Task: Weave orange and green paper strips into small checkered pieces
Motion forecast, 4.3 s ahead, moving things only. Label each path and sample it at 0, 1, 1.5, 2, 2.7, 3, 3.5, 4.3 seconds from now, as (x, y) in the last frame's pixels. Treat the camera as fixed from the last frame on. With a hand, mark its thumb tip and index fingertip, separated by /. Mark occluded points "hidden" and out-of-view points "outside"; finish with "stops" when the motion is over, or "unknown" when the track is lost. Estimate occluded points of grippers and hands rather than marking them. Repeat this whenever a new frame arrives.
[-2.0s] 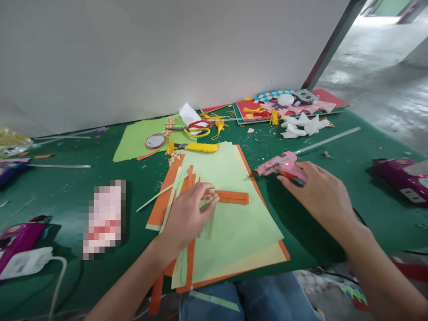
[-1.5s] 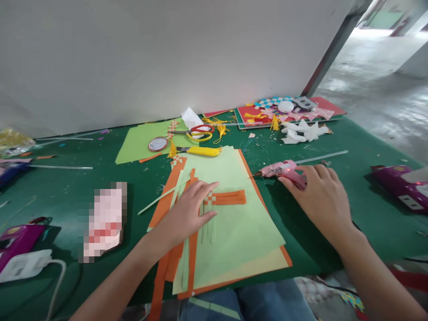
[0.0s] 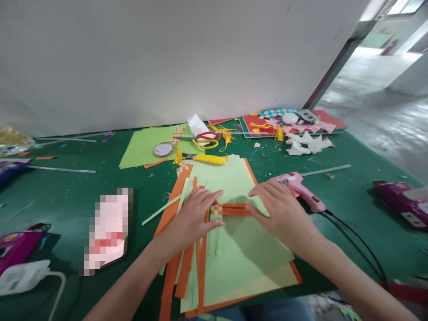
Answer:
pink hot glue gun: (296, 185) (303, 167) (310, 174) stops
orange and green woven paper piece: (220, 210) (220, 200) (225, 197) (226, 203) (226, 206) (226, 201) (221, 192) (218, 190)
left hand: (224, 222)/(226, 191) (220, 206)/(218, 187) (226, 200)/(224, 183) (225, 207)/(226, 188) (224, 210)/(226, 190) (223, 202)/(222, 196) (219, 196)/(212, 179) (216, 193)/(212, 181)
right hand: (252, 204)/(252, 200) (292, 181)/(292, 176) (231, 206)/(248, 201) (230, 212)/(250, 206) (232, 211)/(245, 213) (232, 205)/(231, 200) (225, 203)/(224, 195) (235, 188)/(238, 193)

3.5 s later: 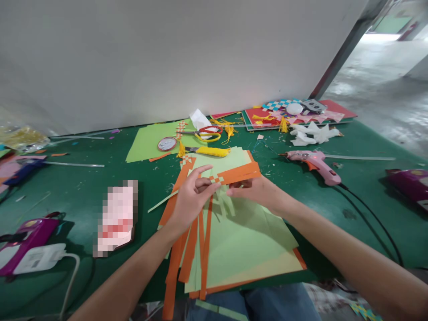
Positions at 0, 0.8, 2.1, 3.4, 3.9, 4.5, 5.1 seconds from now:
orange and green woven paper piece: (221, 180) (219, 178) (226, 192) (229, 197) (232, 200) (229, 193) (213, 178)
left hand: (220, 183)/(213, 168) (216, 180)/(213, 170) (225, 192)/(227, 183) (229, 198)/(229, 177) (232, 202)/(230, 176) (229, 195)/(229, 179) (210, 177)/(208, 166)
right hand: (225, 190)/(225, 184) (235, 175)/(239, 180) (238, 181)/(239, 189) (246, 162)/(249, 173) (232, 183)/(235, 189) (268, 141)/(255, 160) (236, 188)/(244, 197)

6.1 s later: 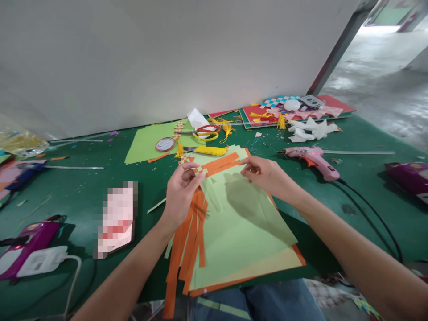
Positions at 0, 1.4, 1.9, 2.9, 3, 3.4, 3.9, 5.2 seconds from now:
orange and green woven paper piece: (205, 171) (222, 186) (224, 189) (223, 185) (224, 185) (221, 192) (217, 187) (222, 188)
left hand: (204, 174)/(199, 167) (219, 185)/(216, 175) (223, 189)/(219, 184) (221, 189)/(217, 191) (218, 189)/(218, 192) (211, 194)/(218, 199) (205, 189)/(213, 192) (222, 189)/(214, 200)
right hand: (244, 173)/(238, 168) (237, 169)/(238, 178) (225, 192)/(231, 195) (227, 189)/(232, 192) (229, 187)/(232, 189) (246, 175)/(238, 171) (248, 157)/(251, 174) (226, 179)/(232, 190)

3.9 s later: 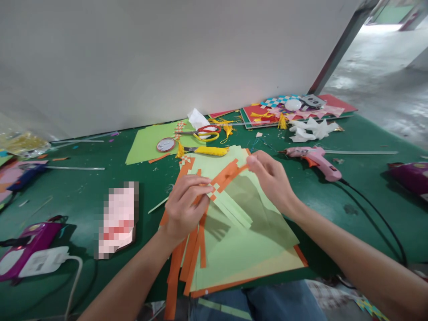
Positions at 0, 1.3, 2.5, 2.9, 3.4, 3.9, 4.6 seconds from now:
orange and green woven paper piece: (218, 187) (223, 188) (223, 199) (223, 200) (222, 199) (217, 188) (223, 189)
left hand: (206, 189)/(214, 192) (223, 190)/(216, 201) (223, 198)/(210, 207) (222, 199)/(210, 209) (222, 198)/(210, 209) (215, 185)/(206, 198) (224, 192)/(218, 202)
right hand: (250, 157)/(253, 174) (228, 179)/(233, 191) (233, 172)/(232, 179) (234, 175)/(240, 183) (262, 144)/(270, 160) (255, 153)/(262, 163) (227, 186)/(229, 191)

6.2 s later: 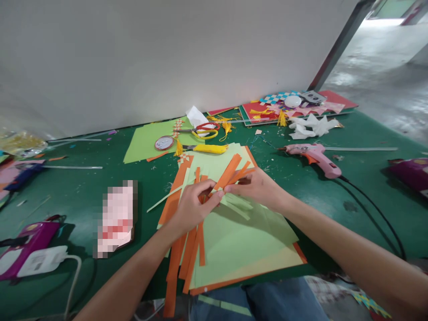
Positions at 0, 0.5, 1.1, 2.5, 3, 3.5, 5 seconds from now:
orange and green woven paper piece: (221, 187) (221, 189) (222, 188) (208, 177) (205, 177) (199, 171) (200, 175)
red and yellow scissors: (200, 131) (200, 131) (200, 131) (200, 131) (200, 131) (200, 131) (260, 144)
left hand: (222, 191)/(212, 201) (222, 193)/(211, 202) (223, 191)/(207, 200) (213, 178)/(199, 190) (211, 177)/(204, 188) (202, 170)/(199, 184) (200, 174)/(201, 182)
right hand: (223, 190)/(226, 194) (222, 190)/(230, 197) (222, 187)/(232, 195) (256, 151)/(251, 163) unknown

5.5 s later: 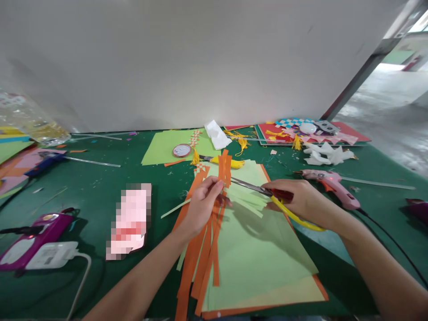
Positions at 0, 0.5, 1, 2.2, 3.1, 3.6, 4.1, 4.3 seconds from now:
orange and green woven paper piece: (225, 184) (222, 184) (224, 186) (234, 192) stops
red and yellow scissors: (271, 194) (283, 180) (270, 196) (270, 204) (269, 203) stops
left hand: (223, 182)/(222, 191) (221, 180)/(219, 191) (223, 183)/(222, 192) (236, 192)/(234, 201) (235, 190)/(233, 194) stops
right hand: (265, 204)/(261, 192) (272, 185)/(273, 174) (265, 204)/(260, 194) (266, 219)/(266, 216) (265, 219)/(277, 220) (264, 221)/(275, 221) (261, 219)/(270, 221) (260, 218)/(267, 222)

